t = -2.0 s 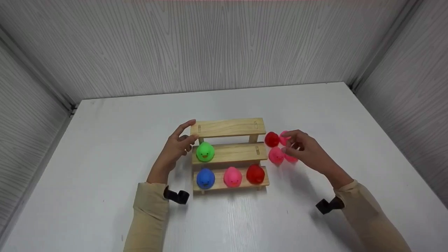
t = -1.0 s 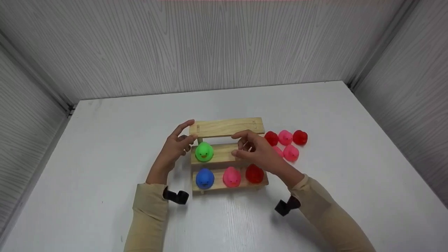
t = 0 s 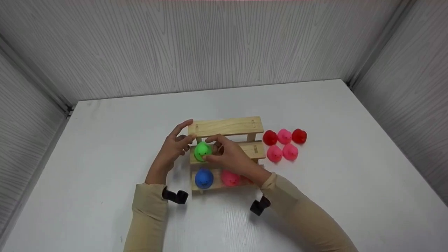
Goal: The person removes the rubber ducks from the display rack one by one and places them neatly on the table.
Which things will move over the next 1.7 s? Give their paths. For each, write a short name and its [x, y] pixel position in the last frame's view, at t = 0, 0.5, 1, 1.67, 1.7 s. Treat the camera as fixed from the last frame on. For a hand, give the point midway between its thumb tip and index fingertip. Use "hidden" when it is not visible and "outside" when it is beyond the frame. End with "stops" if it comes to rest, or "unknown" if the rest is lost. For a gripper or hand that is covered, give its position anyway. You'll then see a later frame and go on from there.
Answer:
green rubber duck: [203, 152] [202, 152] [203, 152] [228, 150] [229, 150]
right hand: [201, 147] [198, 149] [199, 150] [226, 149] [228, 149]

